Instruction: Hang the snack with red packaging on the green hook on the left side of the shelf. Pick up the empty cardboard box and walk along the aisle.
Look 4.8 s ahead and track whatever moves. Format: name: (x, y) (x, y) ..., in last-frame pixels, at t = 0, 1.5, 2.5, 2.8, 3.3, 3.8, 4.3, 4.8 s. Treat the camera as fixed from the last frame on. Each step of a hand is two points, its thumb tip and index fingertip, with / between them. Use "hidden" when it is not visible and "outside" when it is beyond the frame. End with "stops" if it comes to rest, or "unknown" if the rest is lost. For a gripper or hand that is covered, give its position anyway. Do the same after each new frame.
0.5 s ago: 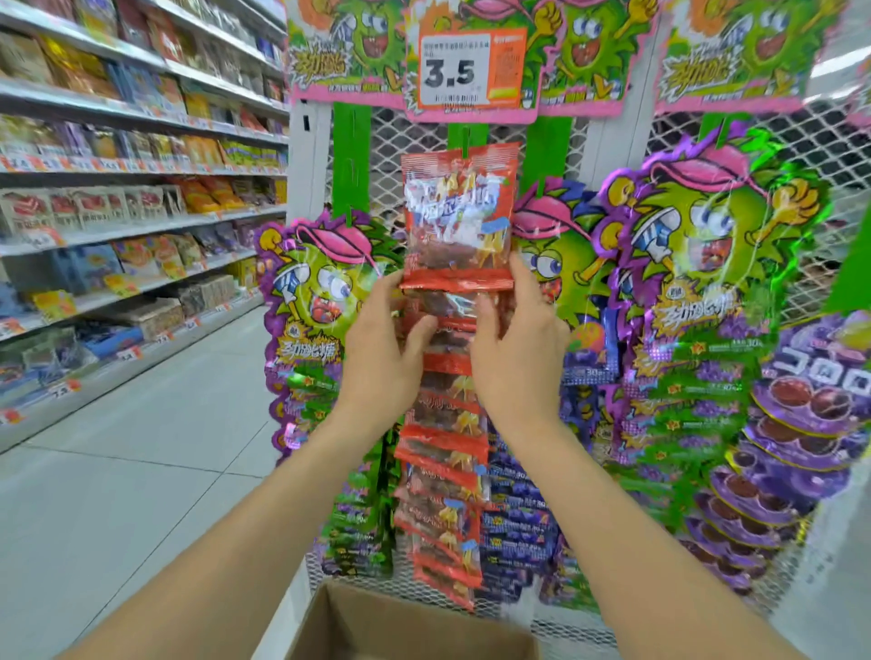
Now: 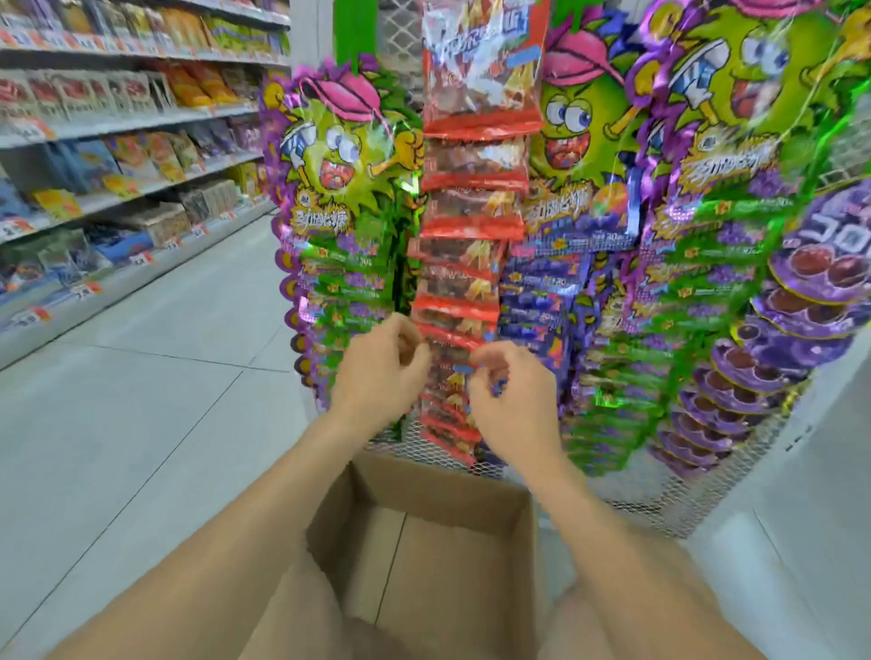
empty brown cardboard box: (429, 565) (307, 614) outside (13, 78) (224, 60) (305, 49) (351, 50) (374, 57)
left hand: (425, 347)/(419, 347) (166, 643)/(160, 638) outside outside (129, 81)/(131, 90) (249, 72)/(250, 75) (308, 67)/(309, 71) (342, 70)/(342, 73)
right hand: (480, 370)/(472, 359) (422, 614)/(433, 605) (122, 175)/(136, 165) (212, 131)/(223, 133) (316, 99)/(320, 96) (364, 75)/(369, 77) (395, 70)/(398, 73) (405, 73)/(410, 76)

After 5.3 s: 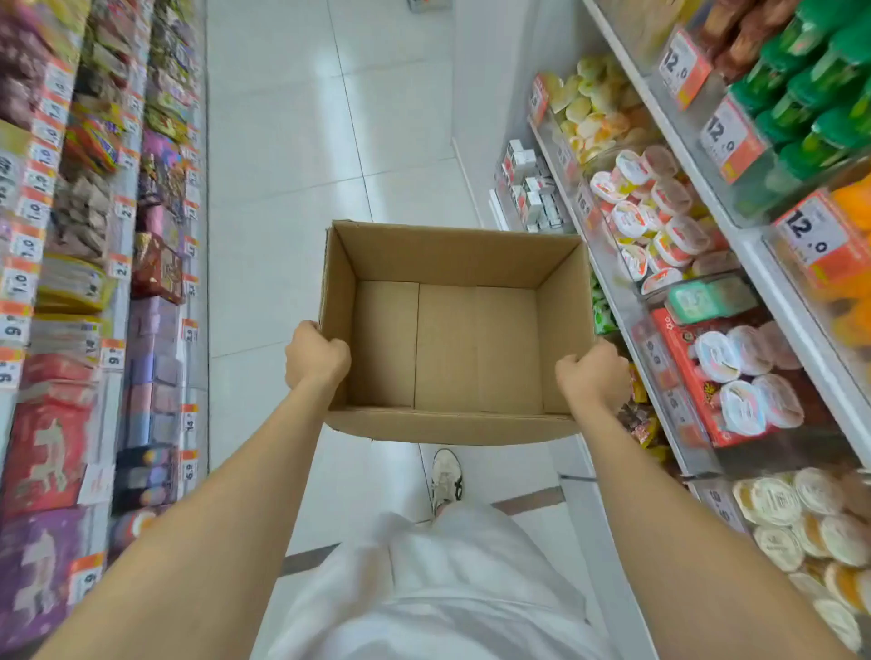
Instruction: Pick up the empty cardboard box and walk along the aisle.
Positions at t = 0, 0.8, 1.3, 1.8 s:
empty brown cardboard box: (457, 335) (413, 93) (431, 81) (421, 148)
left hand: (328, 351)/(324, 337) (339, 61)/(333, 69) (389, 41)/(385, 45) (400, 113)/(397, 115)
right hand: (578, 363)/(591, 360) (483, 134)/(489, 138) (457, 133)/(464, 138) (426, 192)/(430, 195)

